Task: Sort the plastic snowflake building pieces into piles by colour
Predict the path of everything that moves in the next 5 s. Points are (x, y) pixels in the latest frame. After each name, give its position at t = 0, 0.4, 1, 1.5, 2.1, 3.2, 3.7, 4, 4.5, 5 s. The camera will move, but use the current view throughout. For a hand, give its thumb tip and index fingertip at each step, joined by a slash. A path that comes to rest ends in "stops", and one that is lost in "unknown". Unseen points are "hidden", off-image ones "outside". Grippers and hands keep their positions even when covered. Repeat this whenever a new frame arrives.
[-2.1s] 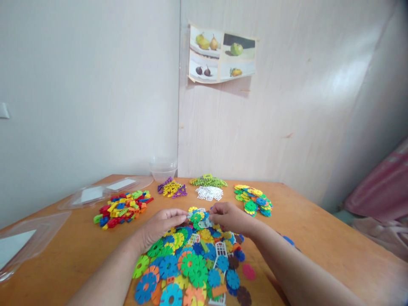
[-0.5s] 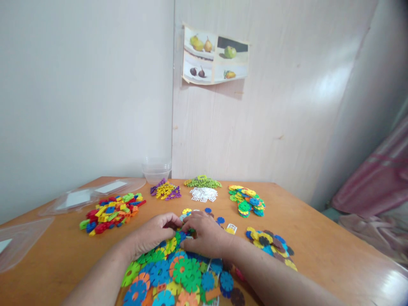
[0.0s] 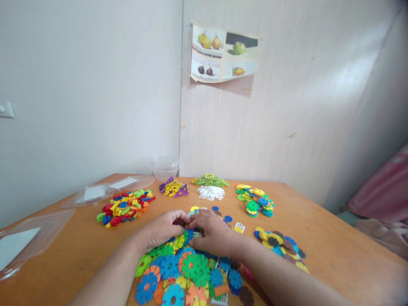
large blue snowflake disc: hidden (195, 237) (204, 220) (256, 198) (258, 200) (263, 202) stops
left hand: (186, 232)/(191, 226) (185, 231)/(190, 226) (184, 229)/(190, 224) (188, 226)/(190, 224) (188, 227)/(190, 224) (187, 227)/(190, 225) (188, 227)/(190, 224) (190, 227)/(191, 224) (196, 224)/(197, 219) (200, 229)/(199, 226)
right hand: (191, 244)/(187, 234) (185, 248)/(184, 232) (203, 229)/(202, 216) (254, 201)/(256, 198) (253, 200)/(254, 196) (224, 232)/(218, 225) (239, 249)/(241, 240) (239, 249)/(241, 244) (220, 229)/(220, 228) (203, 229)/(204, 227)

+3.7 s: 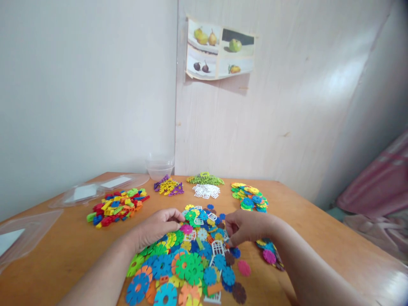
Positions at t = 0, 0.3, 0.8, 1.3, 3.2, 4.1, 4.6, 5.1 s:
left hand: (182, 226)/(184, 223) (184, 226)/(185, 223) (190, 223)/(191, 218) (194, 227)/(193, 225) (147, 206)/(145, 207) (203, 253)/(200, 241) (193, 222)/(192, 226) (127, 206)/(128, 208)
right hand: (232, 247)/(235, 238) (233, 246)/(234, 241) (214, 227)/(214, 226) (197, 227)/(199, 226) (234, 248)/(228, 247) (231, 243)/(225, 249) (230, 244)/(226, 252) (230, 246)/(227, 254)

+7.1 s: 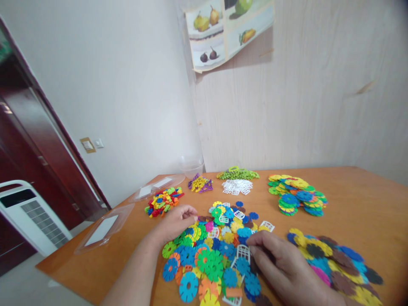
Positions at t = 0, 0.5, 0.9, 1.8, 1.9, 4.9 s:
left hand: (197, 218)/(197, 216) (200, 223)/(201, 221) (200, 217)/(200, 220) (204, 218)/(210, 216) (205, 218)/(210, 217) unknown

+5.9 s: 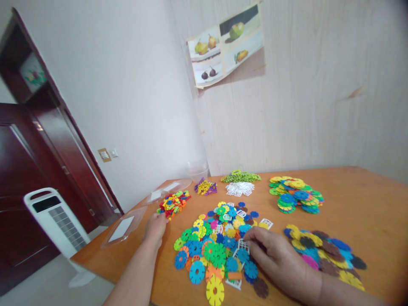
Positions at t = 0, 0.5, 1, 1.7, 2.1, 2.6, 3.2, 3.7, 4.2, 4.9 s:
orange bar-shaped piece: (235, 275) (235, 275) (235, 275) (235, 275) (235, 275) (235, 275) (235, 275) (235, 275) (235, 275) (239, 236)
left hand: (165, 213)/(165, 215) (166, 213)/(167, 215) (172, 208)/(171, 208) (224, 219)/(229, 212) (221, 221)/(225, 217) (214, 214)/(218, 215) (215, 204)/(213, 210) (215, 203)/(215, 207) (219, 208)/(218, 209) (230, 210)/(233, 211)
right hand: (249, 243)/(246, 249) (249, 242)/(248, 250) (251, 238)/(250, 244) (251, 238)/(249, 244) (252, 237)/(249, 243) (252, 239)/(249, 245) (249, 265)/(239, 263) (249, 260)/(243, 263) (238, 283)/(234, 263) (245, 241)/(244, 241)

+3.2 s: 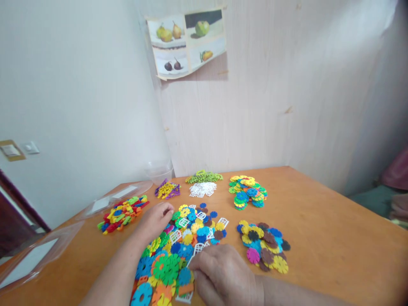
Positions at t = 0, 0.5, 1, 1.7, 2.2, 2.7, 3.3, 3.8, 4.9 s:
orange bar-shaped piece: (186, 289) (186, 289) (186, 289) (195, 244) (191, 217) hidden hidden hidden hidden
left hand: (173, 211)/(172, 217) (173, 210)/(174, 214) (178, 214)/(178, 215) (188, 216)/(192, 216) (187, 221)/(188, 219) (125, 211)/(122, 213) (125, 217)/(119, 219) unknown
right hand: (201, 276)/(191, 276) (202, 271)/(195, 276) (188, 301)/(186, 278) (200, 249)/(199, 249) (205, 242)/(203, 231) (211, 237)/(209, 233) (210, 235)/(209, 236) (210, 236)/(208, 239) (207, 240)/(206, 245)

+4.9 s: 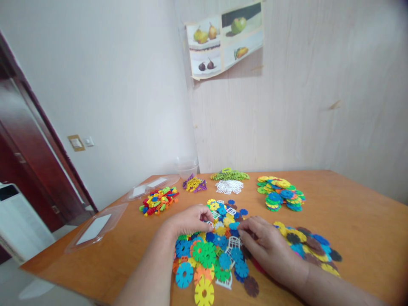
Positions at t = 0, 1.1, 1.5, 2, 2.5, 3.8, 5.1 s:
white window-shaped piece: (210, 225) (220, 212) (219, 204) (237, 189) hidden (236, 190) (236, 190)
left hand: (214, 230)/(214, 224) (221, 217)/(220, 208) (215, 206)/(213, 201) (195, 204)/(196, 206) (195, 206)/(196, 208) (207, 211)/(211, 209) (208, 210)/(211, 209)
right hand: (243, 232)/(241, 237) (226, 221)/(222, 215) (224, 202)/(227, 205) (237, 184)/(238, 184) unknown

